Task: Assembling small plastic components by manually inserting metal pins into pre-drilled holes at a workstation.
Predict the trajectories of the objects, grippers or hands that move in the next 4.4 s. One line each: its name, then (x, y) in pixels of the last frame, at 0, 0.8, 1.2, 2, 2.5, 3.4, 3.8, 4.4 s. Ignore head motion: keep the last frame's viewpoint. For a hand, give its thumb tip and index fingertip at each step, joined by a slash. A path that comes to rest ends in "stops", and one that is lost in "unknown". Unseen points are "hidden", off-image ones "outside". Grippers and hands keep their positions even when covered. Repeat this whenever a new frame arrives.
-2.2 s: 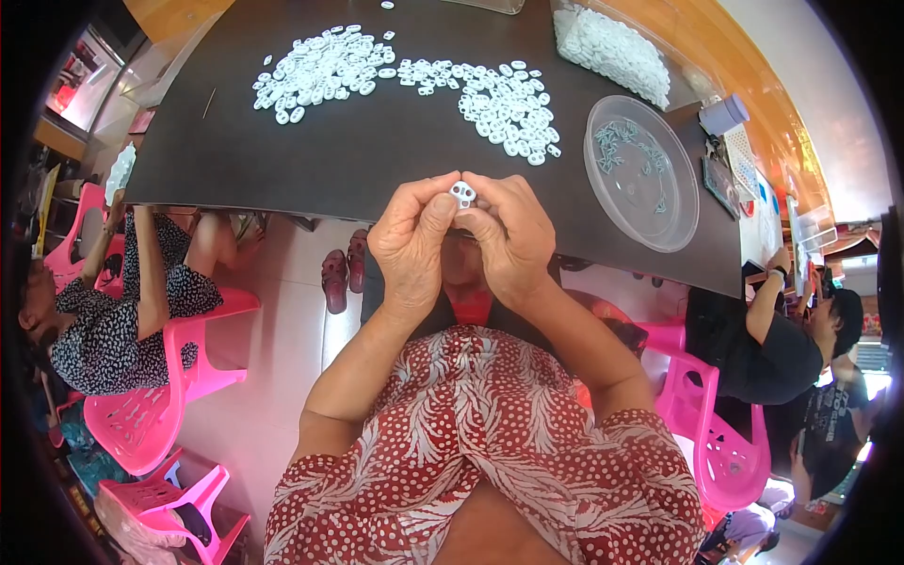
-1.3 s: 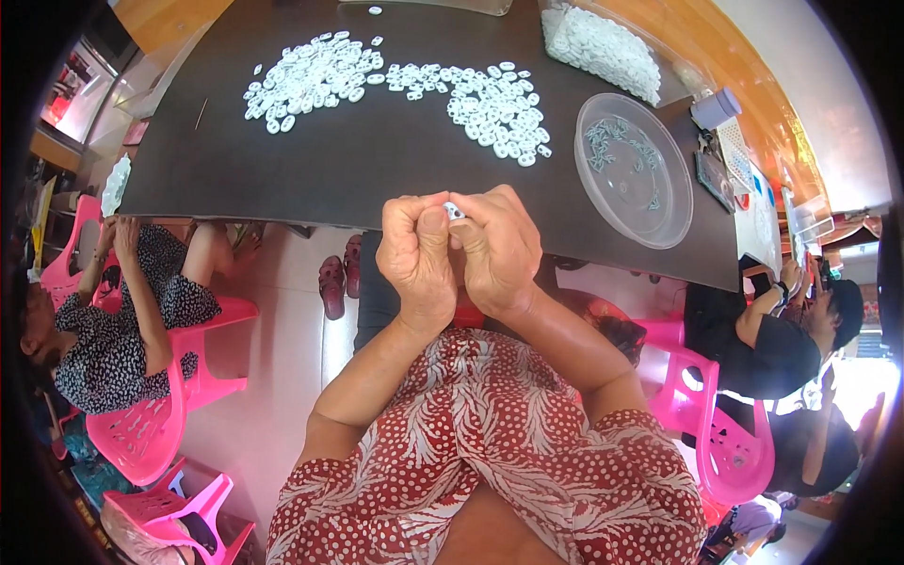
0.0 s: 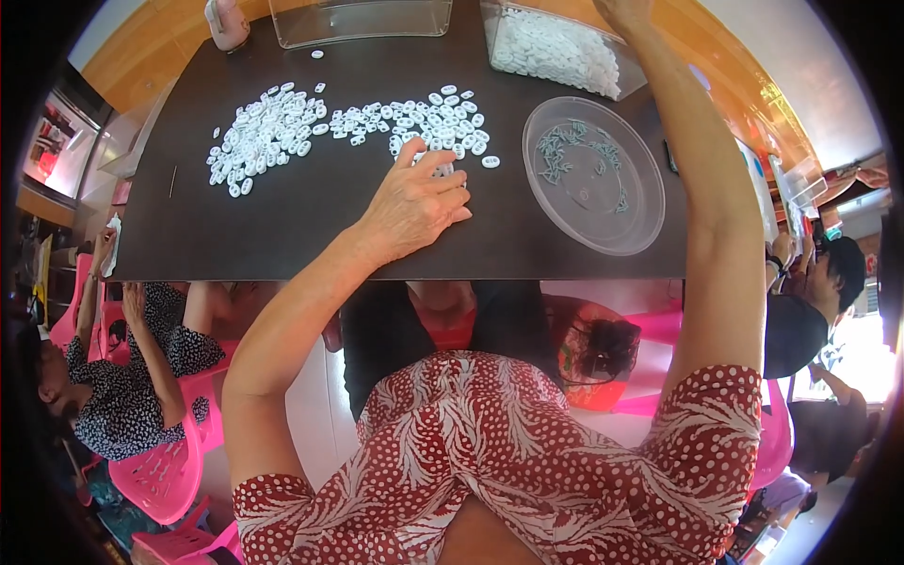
small white plastic insert: hidden hidden hidden hidden (438, 235) (435, 247) (434, 252) (420, 247)
left hand: (450, 207)/(462, 194) (470, 193)/(471, 192) (453, 201)/(453, 198) (448, 257)/(442, 251) (437, 234)/(439, 229) (438, 251)/(440, 245) (438, 255)/(436, 251) (424, 251)/(425, 247)
right hand: outside outside (590, 23)/(588, 17) (553, 182)/(556, 181) (541, 193)/(543, 187) (453, 249)/(451, 234) (450, 257)/(448, 241) (438, 249)/(436, 241)

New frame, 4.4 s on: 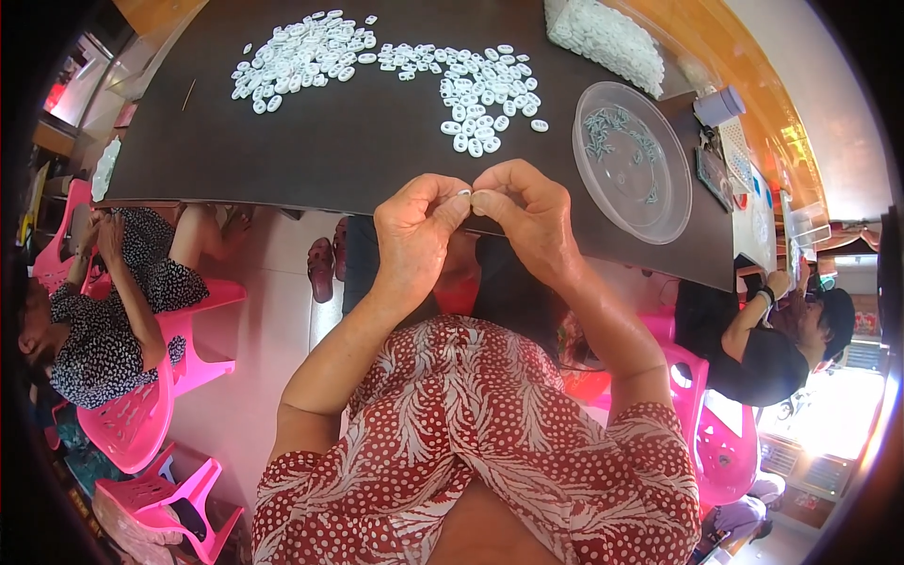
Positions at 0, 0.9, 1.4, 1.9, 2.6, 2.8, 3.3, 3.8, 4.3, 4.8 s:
small white plastic insert: (463, 194) (451, 174) (449, 175) (452, 170) (449, 178) (448, 180) (448, 187) (449, 188) (450, 192) (453, 196)
white oval plastic shell: (540, 126) (526, 138) (518, 145) (480, 174) (480, 180) (483, 178) (471, 181) (464, 186) stops
left hand: (467, 197)/(467, 195) (450, 175)/(455, 173) (449, 177)/(452, 173) (453, 169)/(457, 167) (449, 180)/(453, 174) (451, 183)/(453, 172) (455, 194)/(454, 180) (455, 195)/(454, 182) (460, 194)/(456, 172) (453, 183)/(456, 169)
right hand: (481, 199)/(480, 191) (547, 129)/(544, 125) (528, 150)/(521, 143) (490, 185)/(485, 165) (488, 181)/(486, 167) (490, 176)/(486, 166) (481, 179)/(474, 165) (475, 184)/(471, 174) (477, 186)/(470, 176) (470, 202)/(465, 181)

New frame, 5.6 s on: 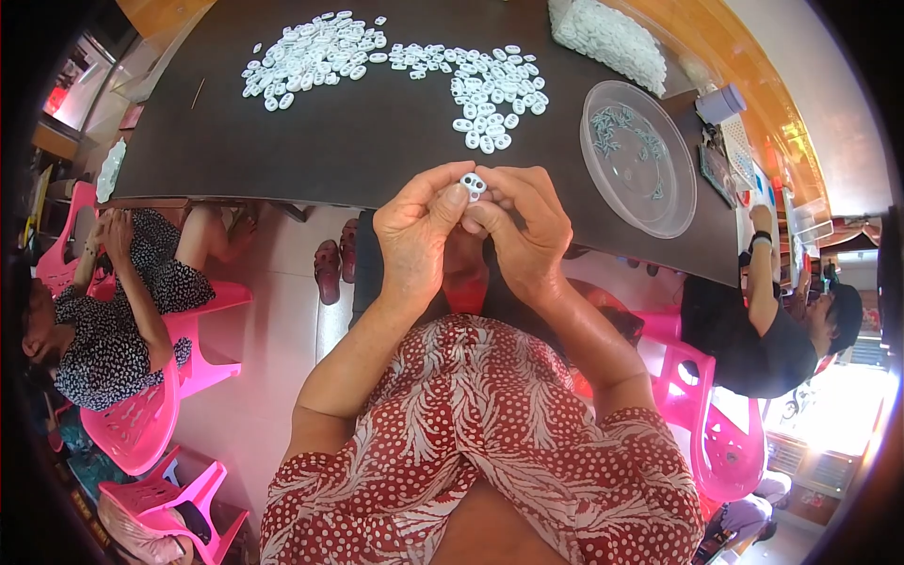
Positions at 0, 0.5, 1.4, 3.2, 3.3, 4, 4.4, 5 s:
small white plastic insert: hidden hidden hidden hidden hidden hidden (446, 156) (464, 179)
left hand: (463, 187)/(469, 166) (458, 192)/(463, 167) (442, 198)/(448, 184) (442, 106)/(438, 105) (443, 105)/(439, 105) (429, 112)/(421, 103) (446, 162)/(445, 150) (466, 187)/(462, 173)
right hand: (482, 209)/(485, 174) (476, 209)/(479, 177) (464, 210)/(469, 184) (643, 13)/(637, 5) (643, 11)/(638, 3) (639, 30)/(638, 22) (605, 155)/(601, 145) (604, 149)/(608, 150)

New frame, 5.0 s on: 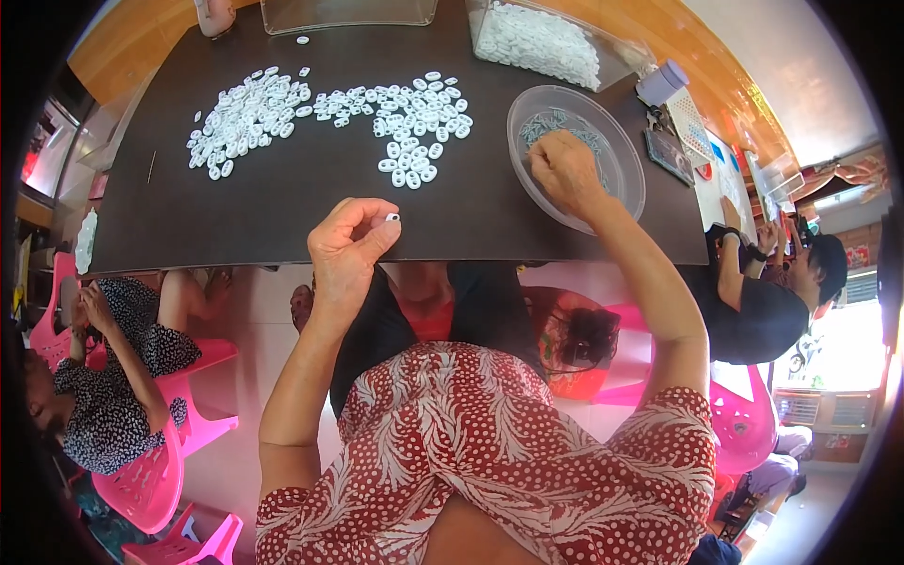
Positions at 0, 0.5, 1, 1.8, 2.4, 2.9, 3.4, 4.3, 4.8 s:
small white plastic insert: (393, 218) (402, 212) (410, 211) (394, 218) (390, 226) (389, 229) (385, 231) (378, 217) (379, 217)
left hand: (396, 225)/(391, 213) (403, 215)/(400, 210) (415, 208)/(414, 211) (388, 218)/(391, 213) (391, 230)/(391, 220) (387, 228)/(390, 225) (389, 233)/(389, 233) (374, 217)/(377, 213) (375, 218)/(378, 215)
right hand: (537, 155)/(541, 156) (545, 154)/(546, 166) (434, 215)/(438, 215) (421, 214)/(413, 204) (412, 221)/(404, 213) (409, 229)/(402, 219) (405, 230)/(402, 233) (445, 168)/(444, 158) (442, 183)/(447, 173)

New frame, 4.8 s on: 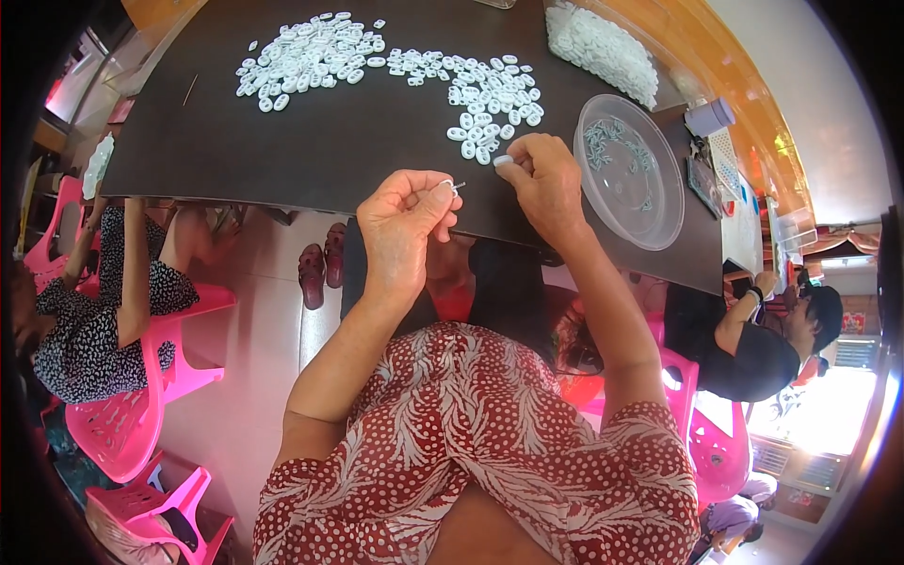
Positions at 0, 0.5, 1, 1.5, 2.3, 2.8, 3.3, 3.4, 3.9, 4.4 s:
small white plastic insert: (449, 185) (455, 184) (458, 184) (452, 190) (450, 194) (449, 197) (451, 197) (449, 196) (453, 202) (458, 207)
white oval plastic shell: (503, 161) (492, 181) (474, 187) (473, 181) (475, 179) (469, 181) (462, 187) (461, 188) stops
left hand: (446, 185)/(448, 182) (453, 183)/(452, 178) (455, 183)/(458, 179) (448, 187)/(452, 187) (451, 198)/(450, 183) (451, 200)/(448, 188) (453, 203)/(452, 191) (453, 202)/(451, 189) (450, 198)/(455, 180) (446, 194)/(449, 182)
right hand: (507, 166)/(515, 158) (497, 189)/(504, 179) (483, 193)/(481, 178) (480, 186)/(472, 170) (484, 185)/(483, 169) (479, 186)/(479, 169) (473, 194)/(472, 179) (473, 195)/(470, 182) (470, 207)/(467, 190) (465, 218)/(468, 190)

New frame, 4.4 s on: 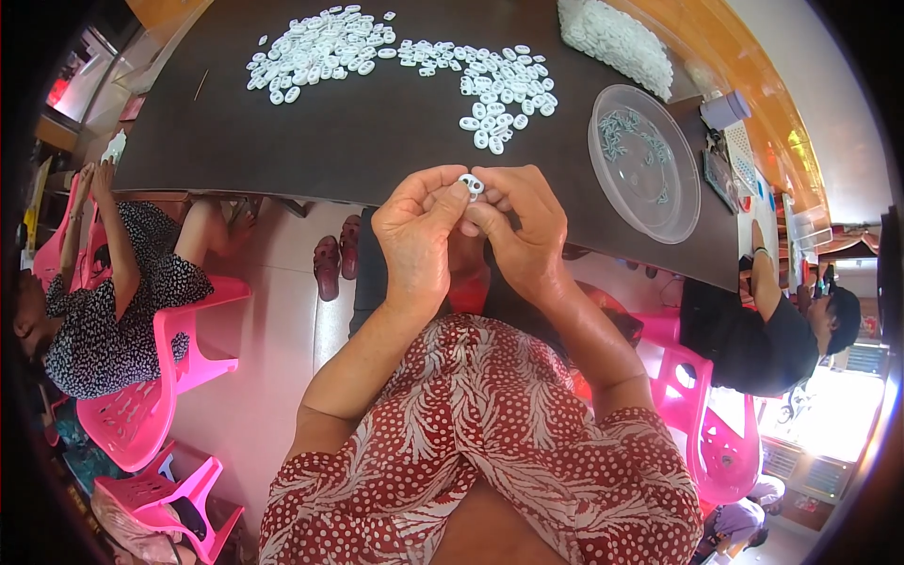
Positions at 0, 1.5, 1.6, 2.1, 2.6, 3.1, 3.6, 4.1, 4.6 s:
white oval plastic shell: (472, 184) (470, 195) (477, 197) (486, 201) (540, 141) hidden hidden hidden hidden
left hand: (458, 183)/(462, 171) (456, 201)/(462, 181) (459, 203)/(466, 184) (470, 204)/(475, 192) (488, 166)/(496, 153) (515, 157)/(513, 144) (515, 168)/(516, 166) (522, 166)/(534, 163) (507, 164)/(513, 157)
right hand: (478, 207)/(480, 179) (467, 214)/(480, 183) (467, 210)/(484, 184) (476, 207)/(494, 189) (547, 148)/(553, 137) (694, 13)/(695, 13) (670, 56)/(671, 47) (625, 154)/(622, 146) (621, 162)/(619, 154)

